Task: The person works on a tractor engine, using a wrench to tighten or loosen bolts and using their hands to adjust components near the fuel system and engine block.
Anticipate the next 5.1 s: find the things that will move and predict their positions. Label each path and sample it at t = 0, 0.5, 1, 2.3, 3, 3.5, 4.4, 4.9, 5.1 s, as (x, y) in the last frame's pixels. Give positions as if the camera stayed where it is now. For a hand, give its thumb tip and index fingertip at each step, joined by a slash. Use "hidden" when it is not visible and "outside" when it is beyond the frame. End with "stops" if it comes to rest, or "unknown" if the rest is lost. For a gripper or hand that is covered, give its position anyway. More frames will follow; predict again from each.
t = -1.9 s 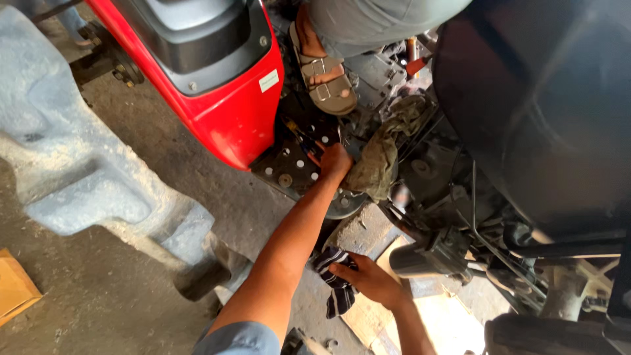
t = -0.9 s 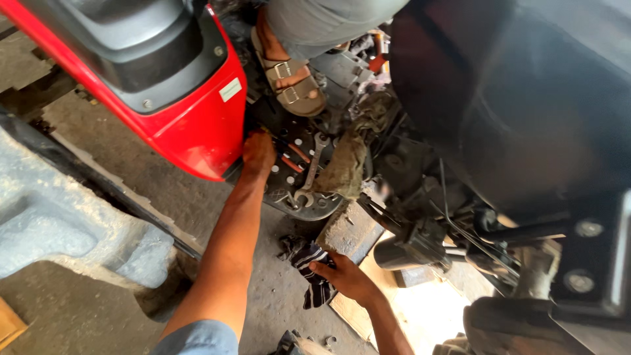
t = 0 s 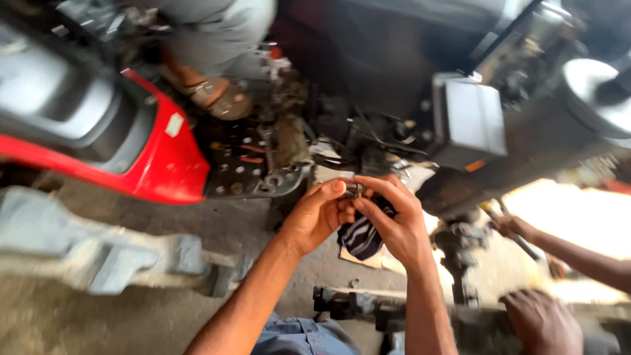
dark cloth with white stripes: (362, 235) (380, 293) (372, 292) (326, 222) (345, 197) (343, 198) (344, 200) (306, 200) (274, 192)
small dark bolt: (355, 189) (399, 251) hidden hidden hidden hidden hidden hidden hidden
small dark bolt: (348, 190) (382, 246) hidden hidden hidden hidden hidden hidden hidden
left hand: (340, 183)/(357, 183) (380, 233)/(387, 245) (387, 253)/(391, 253) (323, 201)/(325, 198) (338, 177)/(340, 177) (338, 178)/(343, 175) (341, 181)/(350, 170) (292, 185)/(295, 181) (251, 183)/(254, 178)
right hand: (361, 201)/(362, 182) (403, 260)/(397, 255) (389, 263)/(395, 256) (338, 183)/(337, 178) (369, 172)/(359, 161) (353, 185)/(356, 160) (351, 173)/(362, 155) (349, 168)/(354, 153) (344, 171)/(350, 155)

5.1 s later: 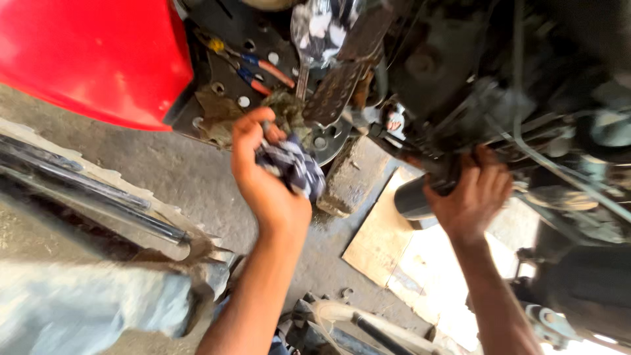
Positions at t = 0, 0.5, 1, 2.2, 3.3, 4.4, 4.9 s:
dark cloth with white stripes: (292, 166) (241, 107) stops
silver open-ended wrench: (302, 83) hidden hidden (267, 63) outside outside hidden
left hand: (250, 130)/(260, 120) (194, 74)/(192, 56) (360, 206)/(370, 210) (289, 87)/(283, 101) (145, 226)/(139, 185) outside (316, 283)/(331, 265)
right hand: (434, 173)/(466, 152) (431, 185)/(468, 157) (424, 186)/(452, 160) (381, 192)/(383, 187) (326, 234)/(325, 208) outside (376, 300)/(418, 270)

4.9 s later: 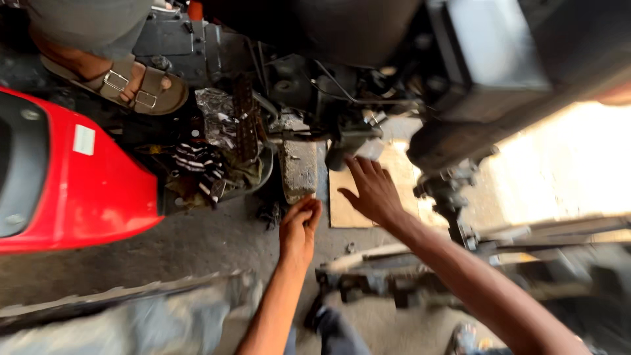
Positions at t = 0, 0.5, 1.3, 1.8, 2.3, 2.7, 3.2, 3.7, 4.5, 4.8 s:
small dark bolt: hidden hidden hidden hidden (318, 121) (300, 141) hidden hidden hidden hidden
left hand: (308, 211)/(311, 197) (312, 148)/(316, 146) (319, 129)/(320, 122) (309, 116)/(314, 108) (311, 112)/(313, 100) (283, 133)/(282, 121) (240, 151)/(243, 142) (251, 155)/(249, 147) (343, 114)/(327, 130) (347, 109)/(334, 119)
right hand: (341, 191)/(349, 161) (322, 127)/(327, 104) (316, 117)/(317, 105) (333, 90)/(331, 91) (322, 126)/(320, 117) (304, 134)/(299, 135) (251, 156)/(248, 159) (246, 147)/(250, 148) (300, 165)/(300, 161) (302, 163)/(301, 160)

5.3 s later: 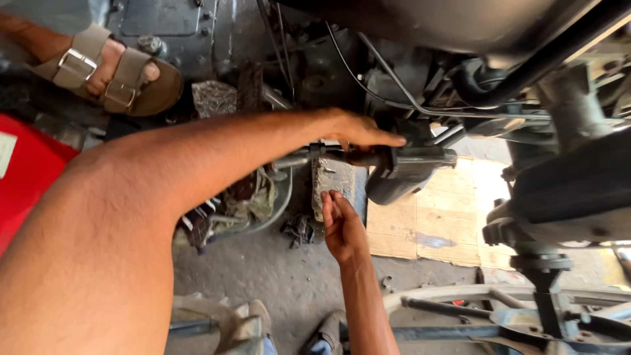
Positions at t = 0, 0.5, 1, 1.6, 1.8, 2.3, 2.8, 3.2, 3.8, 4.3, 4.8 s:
small dark bolt: hidden (353, 176) (365, 165) (387, 168) (385, 167) (384, 169) (392, 170) (392, 168) (393, 169) (391, 164) (391, 164)
left hand: (406, 139)/(386, 152) (415, 146)/(396, 161) (417, 152)/(393, 155) (421, 154)/(378, 158) (420, 154)/(379, 160) (422, 156)/(379, 160) (425, 154)/(384, 160) (424, 156)/(383, 162) (424, 153)/(385, 161) stops
right hand: (341, 196)/(336, 194) (357, 181)/(352, 171) (366, 171)/(365, 167) (386, 176)/(384, 178) (386, 174)/(385, 177) (386, 174)/(384, 177) (390, 173)/(386, 170) (392, 171)/(388, 171) (395, 174)/(388, 170) (394, 169)/(388, 167) (393, 168)/(384, 165)

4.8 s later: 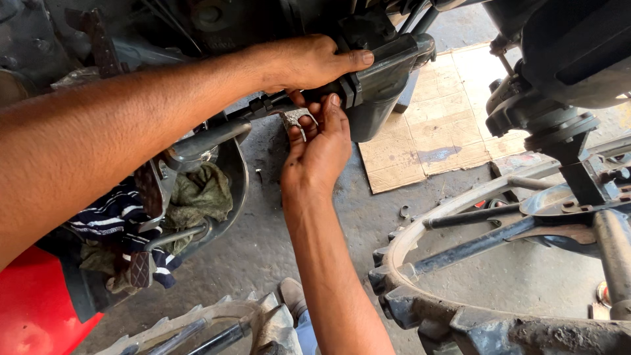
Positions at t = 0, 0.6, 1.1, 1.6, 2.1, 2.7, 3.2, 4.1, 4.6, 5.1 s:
left hand: (367, 59)/(334, 91) (365, 62)/(326, 92) (364, 61)/(330, 88) (361, 58)/(331, 84) (360, 57)/(330, 83) (356, 57)/(330, 78) (359, 58)/(331, 81) (359, 60)/(329, 85) (355, 59)/(328, 83) (355, 57)/(327, 79)

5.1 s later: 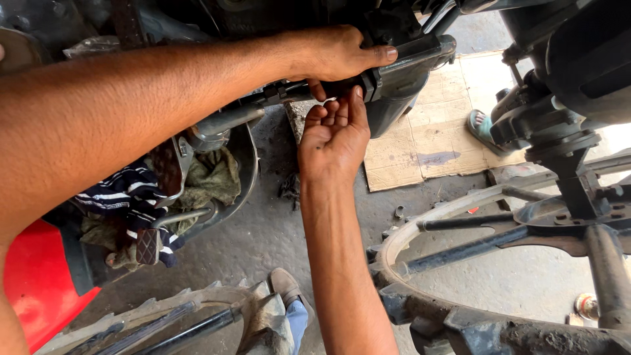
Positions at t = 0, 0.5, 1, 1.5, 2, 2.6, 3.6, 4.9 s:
small dark bolt: hidden hidden hidden hidden hidden (214, 156) hidden (372, 105)
left hand: (390, 53)/(356, 72) (375, 45)/(345, 69) (367, 45)/(352, 61) (364, 71)/(343, 63) (330, 44)/(335, 46) (316, 76)/(315, 80) (329, 62)/(329, 61) (342, 78)/(345, 67)
right hand: (363, 90)/(352, 91) (311, 129)/(305, 133) (202, 195)/(195, 191) (206, 183)/(207, 168) (208, 182)/(210, 154) (214, 162)/(216, 150) (373, 73)/(364, 77) (374, 110)/(375, 103)

